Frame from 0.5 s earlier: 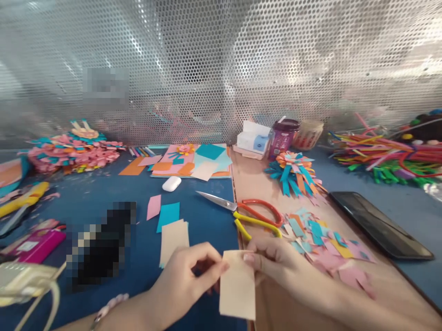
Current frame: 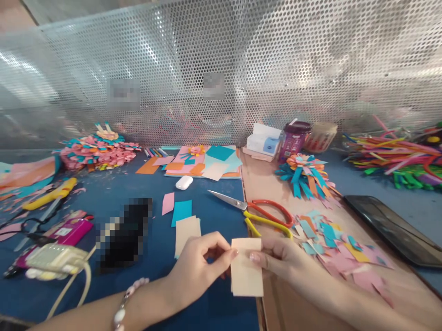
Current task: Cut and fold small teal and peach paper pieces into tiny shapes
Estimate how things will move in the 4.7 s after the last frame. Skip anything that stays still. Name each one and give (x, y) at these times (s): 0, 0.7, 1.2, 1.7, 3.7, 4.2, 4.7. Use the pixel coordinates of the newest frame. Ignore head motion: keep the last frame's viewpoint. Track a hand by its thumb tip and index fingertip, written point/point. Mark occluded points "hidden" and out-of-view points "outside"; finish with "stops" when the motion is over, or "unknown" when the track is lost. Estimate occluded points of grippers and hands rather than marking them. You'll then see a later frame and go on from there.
peach paper piece: (247, 268) (231, 268) (223, 243) (226, 247) (229, 231) (216, 210) (217, 204)
left hand: (236, 250)/(230, 261) (238, 243)/(233, 251) (226, 227)/(222, 234) (226, 231)/(229, 225) (219, 222)/(217, 221) (203, 210)/(194, 208) (204, 209)/(209, 202)
right hand: (250, 255)/(235, 258) (230, 267)/(236, 279) (232, 252)/(235, 262) (235, 253)/(242, 267) (236, 237)/(234, 220) unknown

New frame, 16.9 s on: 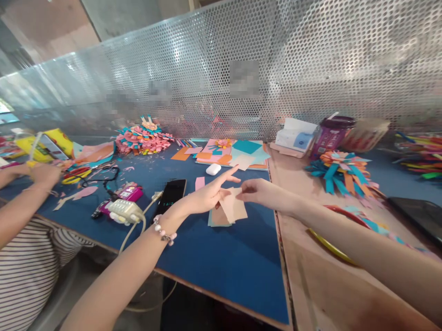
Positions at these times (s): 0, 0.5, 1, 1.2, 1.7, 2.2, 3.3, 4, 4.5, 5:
peach paper piece: (234, 206) (227, 209) (223, 211) (223, 211) (221, 209) hidden hidden hidden hidden hidden
stack of peach and light teal paper squares: (218, 217) (218, 217) (218, 217) (218, 217) (219, 214) (221, 203) (222, 197) (232, 200) (237, 208) (236, 207)
left hand: (231, 192)/(239, 167) (222, 193)/(224, 161) (214, 217)/(218, 177) (213, 218)/(217, 178) (213, 218)/(220, 179) (221, 195)/(226, 183) (215, 190)/(215, 187) (232, 198)/(231, 194) (244, 210)/(247, 199) (243, 205)/(248, 198)
right hand: (237, 198)/(243, 199) (229, 203)/(228, 198) (221, 200)/(224, 199) (219, 205)/(225, 203) (221, 208)/(221, 198) (225, 191)/(225, 185) (232, 205)/(233, 181) (239, 209)/(233, 189) (238, 217)/(238, 180) (239, 218)/(229, 189)

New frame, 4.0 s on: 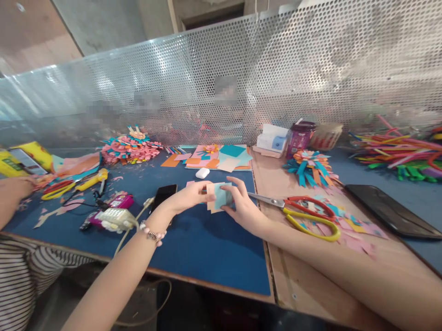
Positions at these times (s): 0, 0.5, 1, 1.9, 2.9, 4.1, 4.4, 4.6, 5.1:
stack of peach and light teal paper squares: (218, 197) (222, 202) (222, 202) (220, 201) (216, 200) (225, 196) stops
left hand: (219, 196)/(219, 194) (230, 205)/(233, 196) (229, 201)/(234, 196) (231, 207)/(235, 196) (225, 189)/(230, 192) (229, 195)/(232, 185) (226, 192)/(229, 187) (225, 192)/(226, 185) (224, 192)/(228, 189)
right hand: (226, 206)/(220, 188) (226, 214)/(223, 180) (227, 213)/(216, 188) (222, 219)/(216, 190) (222, 201)/(224, 202) (233, 191)/(233, 195) (237, 190)/(236, 192) (238, 189)/(239, 190) (237, 188)/(241, 187)

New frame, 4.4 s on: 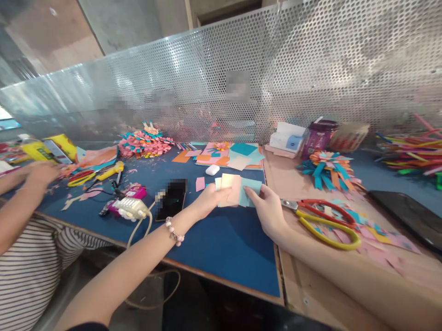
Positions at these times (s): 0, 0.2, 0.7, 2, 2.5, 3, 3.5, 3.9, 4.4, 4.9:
left hand: (237, 189)/(240, 185) (236, 189)/(237, 183) (235, 190)/(239, 186) (233, 190)/(238, 185) (231, 187)/(238, 190) (235, 191)/(241, 192) (239, 199)/(244, 192) (236, 191)/(241, 187) (238, 195)/(241, 190) (239, 198)/(240, 199)
right hand: (248, 188)/(247, 190) (249, 187)/(250, 188) (249, 187)/(252, 186) (249, 188)/(255, 178) (247, 189)/(253, 178) (245, 190)/(248, 178) (243, 189)/(246, 182) (250, 177)/(255, 178) (240, 177)/(241, 169) (227, 182)/(225, 185)

